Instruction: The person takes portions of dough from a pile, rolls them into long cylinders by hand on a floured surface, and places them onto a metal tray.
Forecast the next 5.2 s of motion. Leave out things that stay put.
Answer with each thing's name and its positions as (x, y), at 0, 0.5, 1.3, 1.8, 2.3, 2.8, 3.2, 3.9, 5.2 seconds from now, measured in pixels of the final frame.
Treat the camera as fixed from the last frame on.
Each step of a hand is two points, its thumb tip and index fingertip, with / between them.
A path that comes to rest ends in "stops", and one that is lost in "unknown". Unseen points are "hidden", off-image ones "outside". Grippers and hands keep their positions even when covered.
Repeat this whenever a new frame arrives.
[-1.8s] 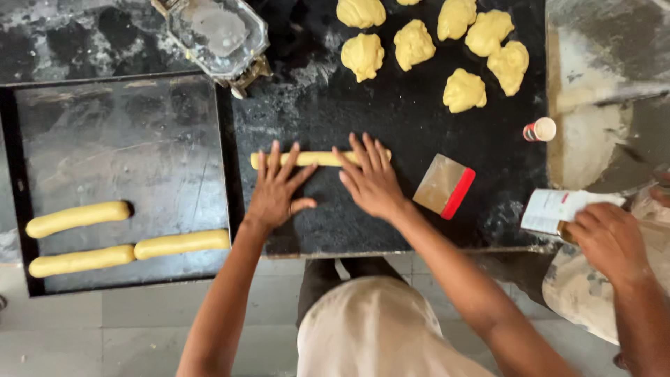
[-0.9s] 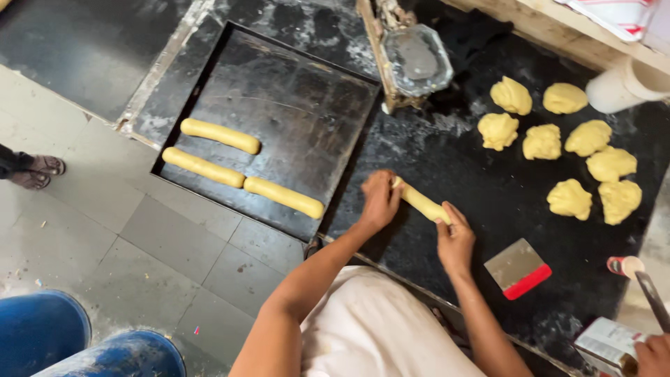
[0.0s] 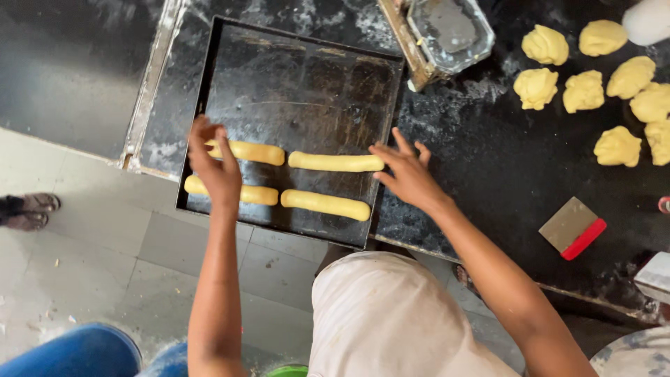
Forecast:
yellow dough log: (336, 162) (350, 162) (355, 168) stops
yellow dough portion: (536, 87) (536, 87) (547, 94) (517, 169) (551, 197) (510, 200) (507, 204) (510, 186) (495, 184)
left hand: (223, 134)/(207, 119) (387, 176)/(387, 163) (561, 110)/(550, 79) (501, 206)/(503, 195) (486, 196)/(482, 175) (483, 190)/(481, 170) (483, 190)/(480, 171) (483, 187)/(481, 169) (535, 163)/(546, 134)
right hand: (379, 177)/(374, 154) (585, 250)/(599, 212) outside (538, 164)/(542, 161) (547, 204)/(550, 198) (500, 172)/(512, 177) (513, 198)/(525, 197) (520, 175)/(525, 183) (547, 142)/(560, 130)

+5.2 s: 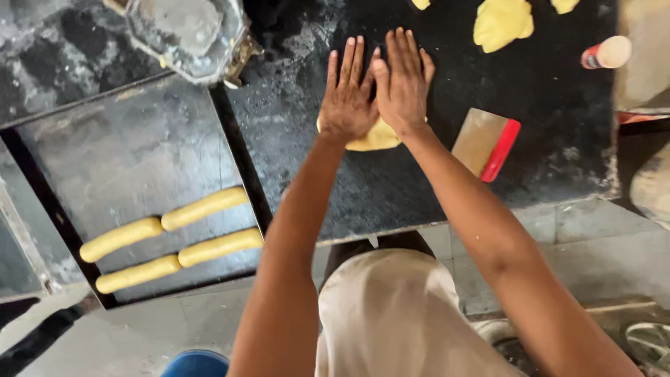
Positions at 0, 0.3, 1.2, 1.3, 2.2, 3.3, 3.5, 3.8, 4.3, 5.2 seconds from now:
yellow dough portion: (368, 130) (371, 158) (359, 130) (362, 156) (365, 132) (370, 130) (375, 128) (363, 133) (362, 125) (371, 154)
left hand: (385, 90)/(378, 46) (370, 224)/(367, 162) (357, 98)/(343, 65) (365, 156)/(352, 124) (289, 127)/(260, 106) (336, 72)/(300, 38) (378, 63)/(365, 25) (322, 69)/(301, 39) (371, 82)/(372, 40) (365, 190)/(367, 168)
right hand: (379, 60)/(391, 30) (358, 227)/(377, 168) (363, 107)/(369, 71) (364, 163)/(367, 130) (428, 105)/(458, 79) (392, 71)/(386, 34) (369, 84)/(373, 31) (403, 63)/(401, 16) (387, 66)/(382, 29) (374, 199)/(379, 172)

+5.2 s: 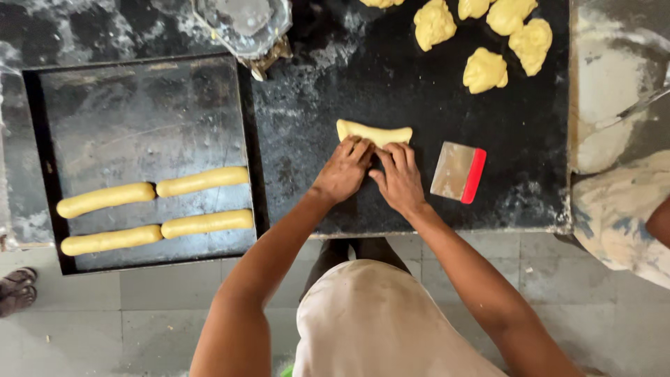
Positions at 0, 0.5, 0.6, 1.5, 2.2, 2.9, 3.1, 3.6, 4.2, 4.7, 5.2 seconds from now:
yellow dough portion: (374, 135) (358, 126) (360, 138) (362, 100) (359, 111) (370, 85) (372, 122) (375, 104) (378, 74) (371, 65) (374, 147)
left hand: (363, 166)/(368, 147) (368, 140)/(371, 108) (364, 158)/(371, 124) (361, 132)/(361, 107) (377, 89)/(366, 59) (379, 78)/(377, 61) (374, 142)/(379, 111) (378, 127)/(376, 95) (391, 90)/(392, 54) (333, 79)/(314, 69) (349, 150)/(330, 129)
right hand: (371, 173)/(378, 151) (348, 152)/(376, 114) (340, 162)/(373, 120) (362, 71)/(388, 25) (365, 95)/(385, 64) (359, 91)/(390, 64) (352, 158)/(390, 119) (355, 145)/(396, 92) (367, 94)/(410, 44) (358, 58)/(365, 44) (393, 144)/(406, 141)

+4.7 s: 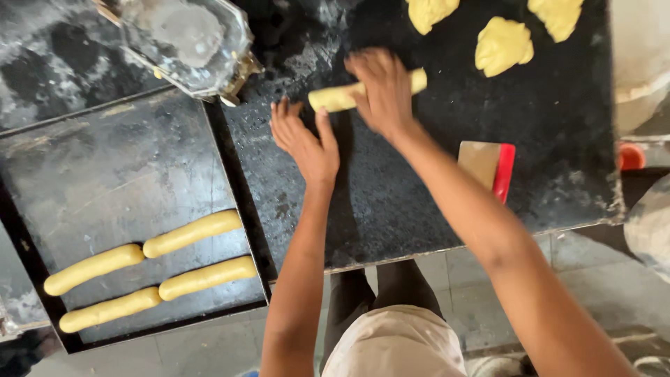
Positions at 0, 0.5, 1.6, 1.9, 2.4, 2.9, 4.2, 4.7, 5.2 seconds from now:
yellow dough portion: (366, 91) (384, 194) (370, 173) (364, 111) (376, 132) (377, 150) (369, 146) (371, 106) (375, 77)
left hand: (323, 114)/(300, 105) (356, 204)/(330, 177) (397, 250)/(363, 181) (407, 148)/(365, 60) (408, 153)/(382, 90) (398, 230)/(378, 156) (382, 229)/(349, 154) (380, 181)/(358, 99) (402, 102)/(365, 30)
right hand: (349, 89)/(355, 64) (406, 185)/(421, 176) (368, 232)/(394, 171) (356, 103)/(376, 48) (365, 137)/(381, 80) (366, 202)/(386, 148) (361, 196)/(361, 163) (365, 136)/(362, 99) (375, 73)/(370, 30)

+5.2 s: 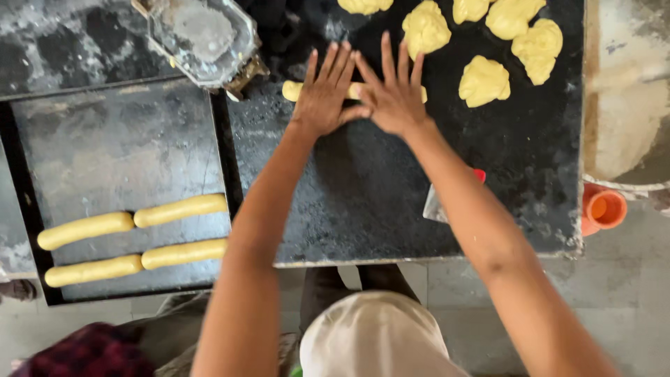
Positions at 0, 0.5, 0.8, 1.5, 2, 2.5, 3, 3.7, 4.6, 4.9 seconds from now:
yellow dough portion: (355, 92) (348, 98) (333, 143) (329, 135) (185, 168) (166, 170) stops
yellow dough portion: (426, 28) (426, 28) (426, 28) (426, 28) (426, 28) (426, 28) (426, 28) (365, 123) (361, 175) (370, 143)
left hand: (373, 115)/(351, 53) (354, 120)/(349, 68) (306, 190)/(290, 144) (297, 146)/(273, 134) (127, 182)/(98, 158) (55, 211)/(23, 193) (289, 202)/(287, 175) (330, 161)/(323, 136) (320, 162)/(314, 140) (320, 158)/(314, 137)
right hand: (355, 89)/(355, 54) (364, 101)/(359, 74) (384, 191)/(384, 158) (389, 151)/(408, 124) (228, 185)/(217, 169) (199, 172)/(185, 163) (341, 141)/(339, 132) (350, 144)/(357, 129) (351, 188)/(351, 178) (356, 140)/(364, 131)

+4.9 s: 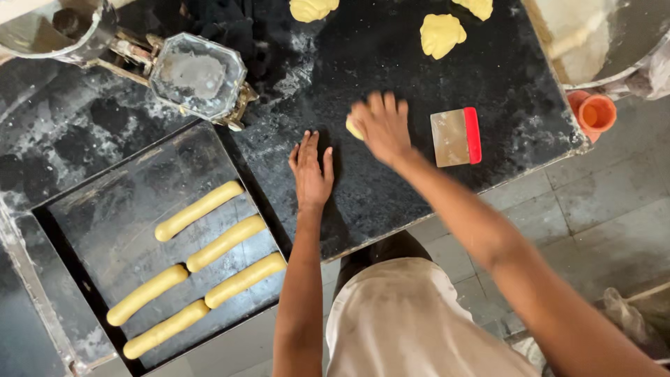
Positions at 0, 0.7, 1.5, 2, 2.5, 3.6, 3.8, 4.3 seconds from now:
yellow dough portion: (364, 124) (366, 118) (361, 114) (365, 121) (366, 143) (352, 123) (351, 132) (351, 136)
metal dough scraper with red handle: (455, 137) (455, 137) (455, 137) (455, 137) (455, 137) (455, 137) (455, 137) (474, 137)
left hand: (327, 148)/(314, 132) (330, 147)/(317, 130) (326, 148)/(312, 133) (336, 150)/(321, 137) (319, 152)/(307, 137) (380, 187)/(353, 124) (378, 176)/(345, 115) (357, 149)/(338, 108)
right hand: (352, 121)/(356, 110) (359, 119)/(356, 105) (350, 104)/(360, 103) (358, 115)/(357, 121) (328, 111)/(342, 65) (358, 155)/(361, 121) (350, 144)/(351, 112) (459, 152)/(464, 112)

